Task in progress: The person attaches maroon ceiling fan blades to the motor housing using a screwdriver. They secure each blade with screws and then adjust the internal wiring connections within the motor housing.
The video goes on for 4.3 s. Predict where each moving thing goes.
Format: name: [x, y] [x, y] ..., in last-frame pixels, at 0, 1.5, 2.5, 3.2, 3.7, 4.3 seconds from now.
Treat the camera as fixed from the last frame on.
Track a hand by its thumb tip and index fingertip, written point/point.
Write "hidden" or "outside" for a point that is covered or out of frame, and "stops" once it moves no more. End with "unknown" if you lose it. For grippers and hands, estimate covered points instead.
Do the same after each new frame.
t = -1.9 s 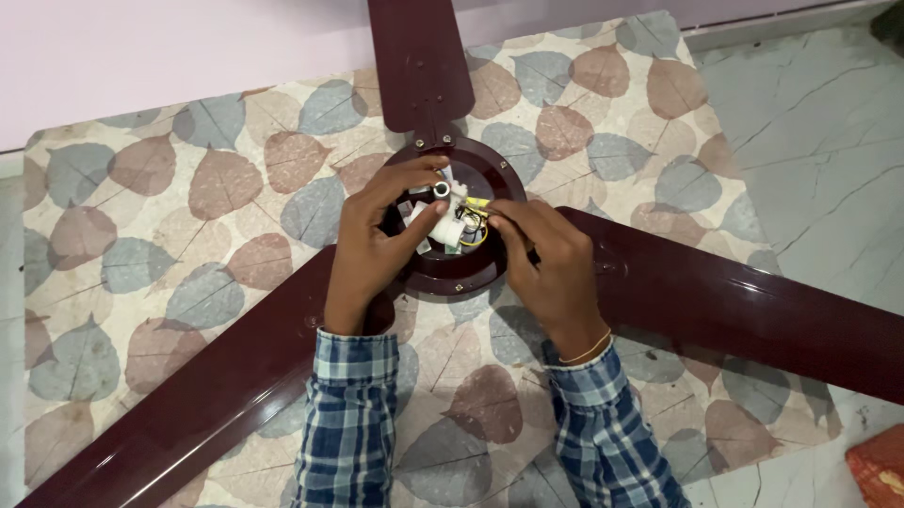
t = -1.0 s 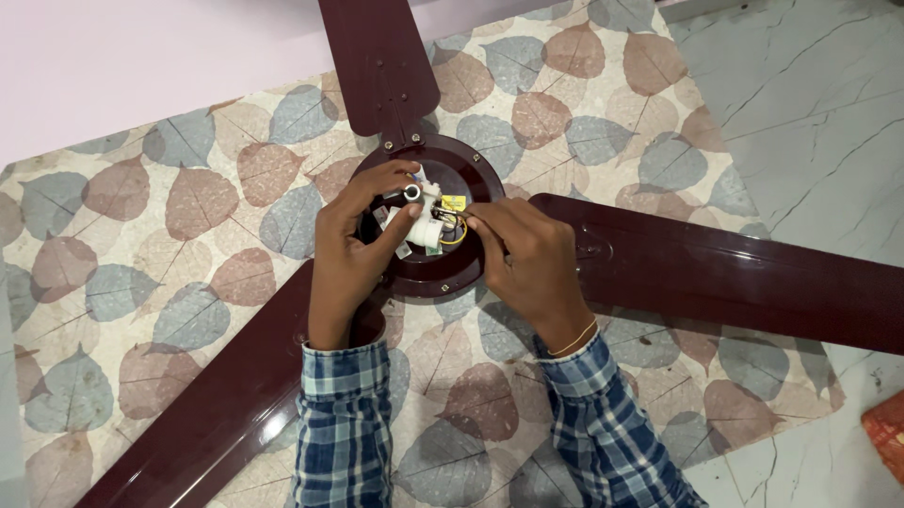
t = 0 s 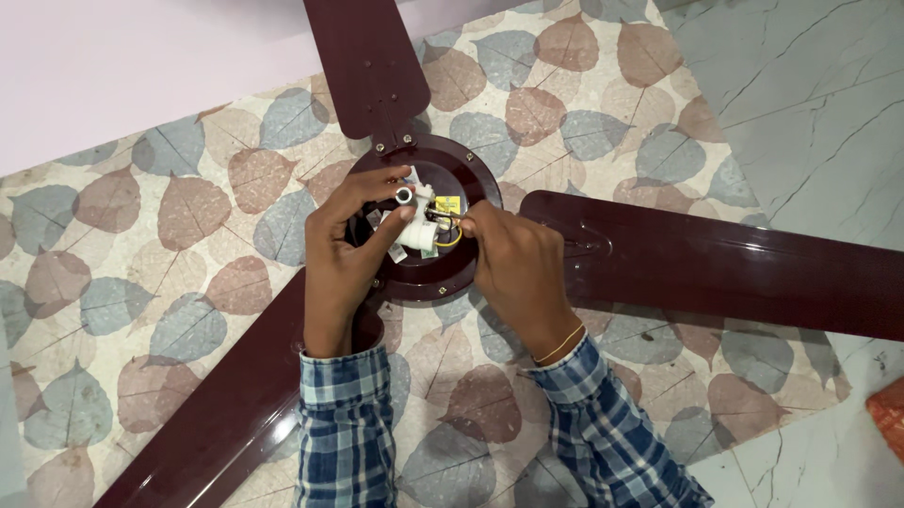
right hand: [463, 217]/[478, 230] [458, 240]/[472, 224] [466, 236]/[469, 217] [457, 234]/[470, 234] [459, 233]/[466, 231] [465, 239]/[462, 222]

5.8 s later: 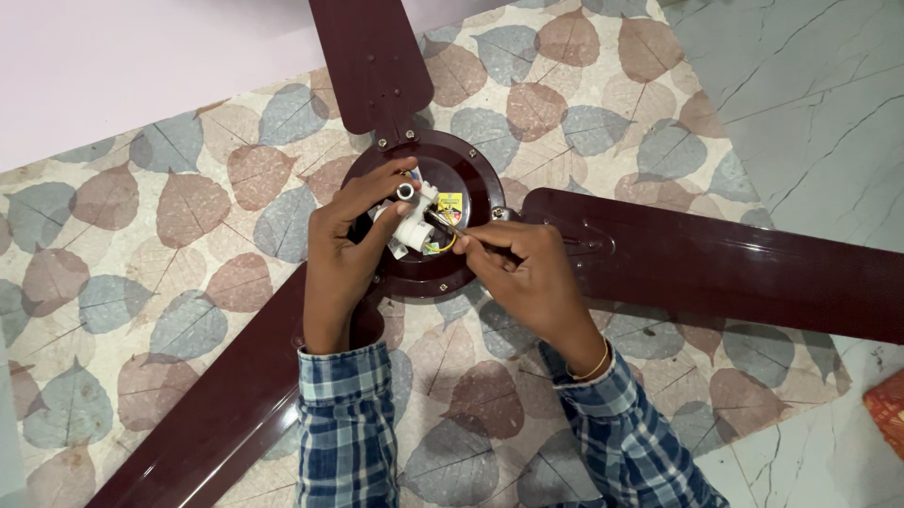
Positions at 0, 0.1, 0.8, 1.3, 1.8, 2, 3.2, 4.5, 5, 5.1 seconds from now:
left hand: [408, 205]/[412, 180] [408, 206]/[411, 181] [408, 206]/[413, 181] [408, 205]/[409, 184] [403, 208]/[399, 188] [406, 209]/[399, 189] [405, 209]/[398, 189] [404, 217]/[399, 192] stops
right hand: [463, 245]/[453, 242] [463, 246]/[453, 243] [466, 248]/[455, 245] [458, 240]/[452, 230] [465, 241]/[459, 221] [464, 242]/[456, 215] [486, 241]/[462, 197] [482, 227]/[474, 207] [480, 235]/[472, 220] [480, 236]/[471, 221]

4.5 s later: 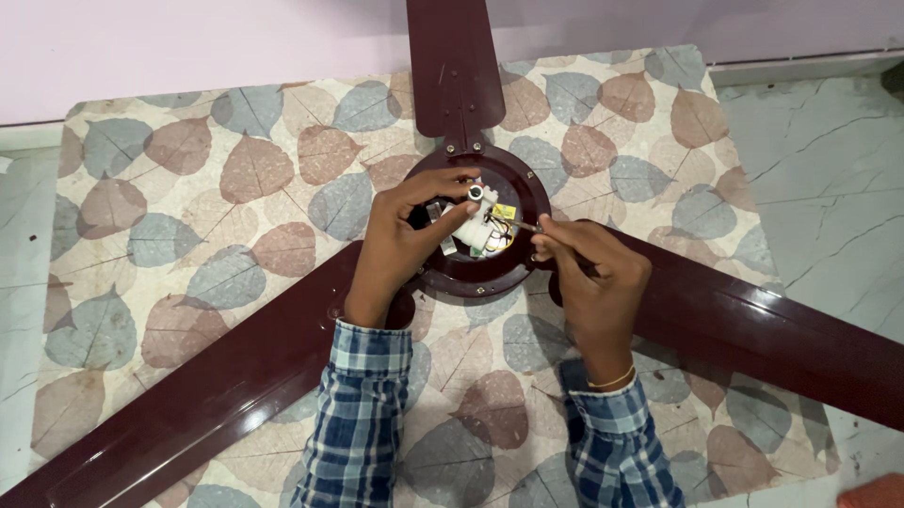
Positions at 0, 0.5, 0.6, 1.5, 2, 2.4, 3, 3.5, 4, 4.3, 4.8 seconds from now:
small screwdriver: [534, 229] [524, 231] [522, 229] [537, 236] [531, 235] [523, 231] [524, 235] [519, 235] [519, 236] [524, 239] [516, 231]
right hand: [544, 235]/[541, 216] [536, 244]/[533, 228] [536, 244]/[532, 229] [543, 241]/[542, 228] [537, 235]/[532, 232] [528, 237]/[529, 217] [528, 240]/[529, 232] [530, 234]/[530, 252] [534, 229]/[525, 268] [538, 227]/[527, 273] [532, 226]/[516, 230]

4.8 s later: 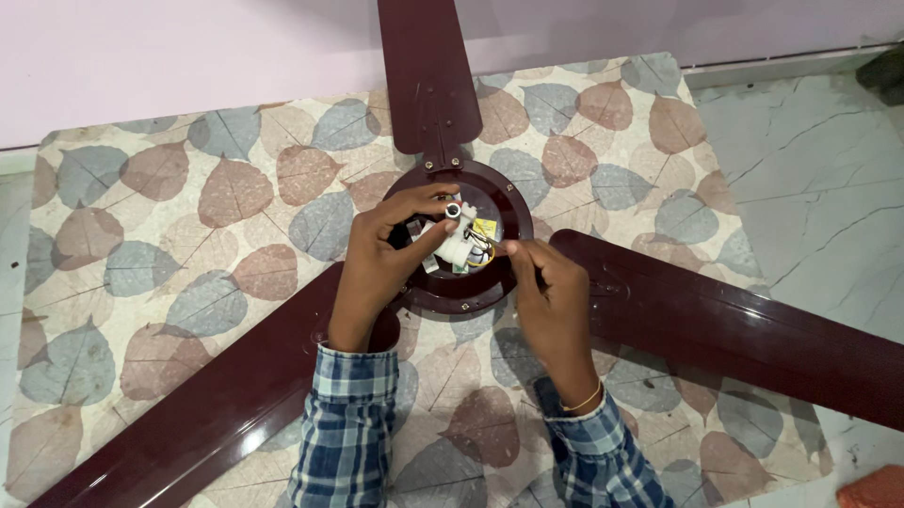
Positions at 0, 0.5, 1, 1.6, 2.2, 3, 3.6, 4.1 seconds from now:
small screwdriver: [497, 247] [503, 249] [501, 249] [503, 238] [509, 234] [523, 242] [506, 254] [489, 263]
right hand: [512, 243]/[498, 247] [501, 256]/[508, 234] [503, 252]/[510, 247] [507, 243]/[511, 230] [515, 240]/[518, 226] [521, 243]/[529, 233] [510, 258]/[519, 246] [486, 271]/[498, 262]

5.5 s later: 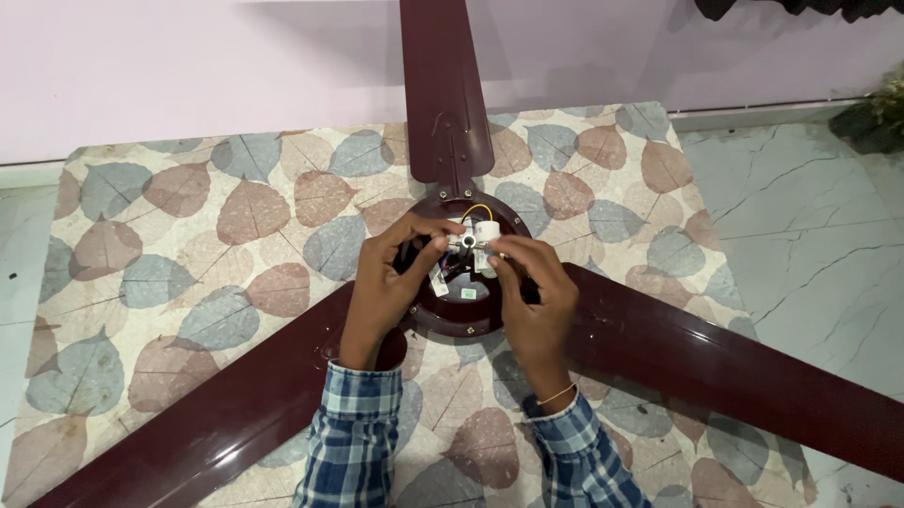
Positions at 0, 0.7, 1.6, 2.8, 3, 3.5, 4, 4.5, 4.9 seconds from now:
small screwdriver: [497, 253] [533, 251] [535, 260] [516, 267] [507, 267] [493, 267] [490, 273] [497, 265] [560, 210]
fan shaft with white capacitor and wiring: [477, 246] [481, 245] [462, 258] [470, 265] [468, 265] [466, 265] [465, 267] [468, 265] [472, 261]
left hand: [446, 240]/[453, 236] [472, 272]/[468, 230] [442, 237]/[457, 234] [466, 262]/[470, 232] [463, 260]/[468, 231] [465, 260]/[468, 235] stops
right hand: [491, 256]/[494, 241] [549, 248]/[535, 253] [527, 260]/[535, 249] [519, 268]/[519, 247] [513, 273]/[513, 254] [511, 287]/[501, 264] [511, 293]/[500, 278] [508, 278]/[503, 254] [541, 207]/[545, 201]

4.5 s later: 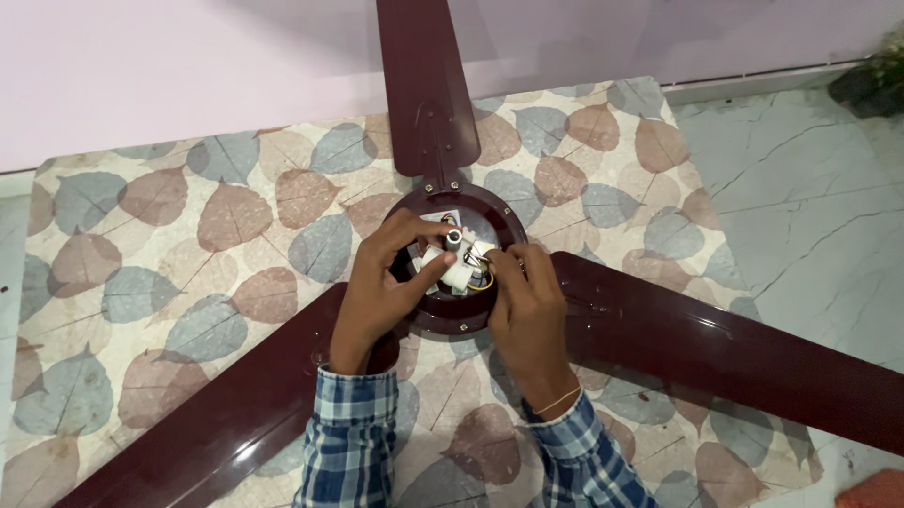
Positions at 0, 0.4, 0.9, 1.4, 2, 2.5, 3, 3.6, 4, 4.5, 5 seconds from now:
small screwdriver: [486, 261] [549, 202] [529, 187] [523, 187] [517, 195] [510, 199] [518, 198] [510, 194] [515, 194] [513, 193] [509, 221]
right hand: [498, 274]/[491, 250] [529, 199]/[533, 193] [520, 180]/[518, 172] [517, 187]/[514, 158] [512, 187]/[514, 173] [511, 194]/[511, 178] [523, 194]/[517, 176] [508, 193]/[512, 178] [525, 184]/[517, 170] [509, 190]/[512, 172] [493, 225]/[491, 210]

